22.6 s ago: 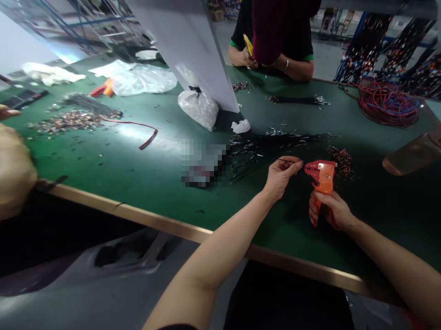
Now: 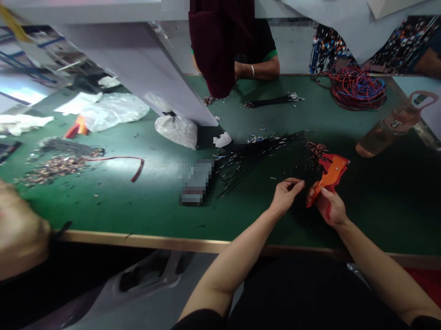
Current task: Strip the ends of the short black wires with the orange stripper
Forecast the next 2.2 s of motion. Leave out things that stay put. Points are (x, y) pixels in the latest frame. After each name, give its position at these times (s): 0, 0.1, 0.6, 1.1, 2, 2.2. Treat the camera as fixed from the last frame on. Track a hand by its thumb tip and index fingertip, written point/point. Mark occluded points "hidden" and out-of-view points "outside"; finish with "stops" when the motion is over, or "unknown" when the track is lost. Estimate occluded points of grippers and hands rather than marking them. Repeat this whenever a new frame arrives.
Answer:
orange and red wire stripper: (328, 179) (327, 179) (313, 186) (310, 190) (311, 192) (308, 194)
short black wire: (288, 182) (286, 181) (271, 173) (275, 172) stops
left hand: (307, 183)/(303, 185) (304, 180)/(301, 183) (284, 167)/(284, 172) (289, 171)/(288, 174) (286, 167)/(286, 174) (286, 167)/(286, 177)
right hand: (319, 187)/(314, 187) (318, 188)/(313, 186) (308, 202)/(299, 194) (307, 205)/(298, 200) (304, 204)/(306, 210) (301, 207)/(307, 214)

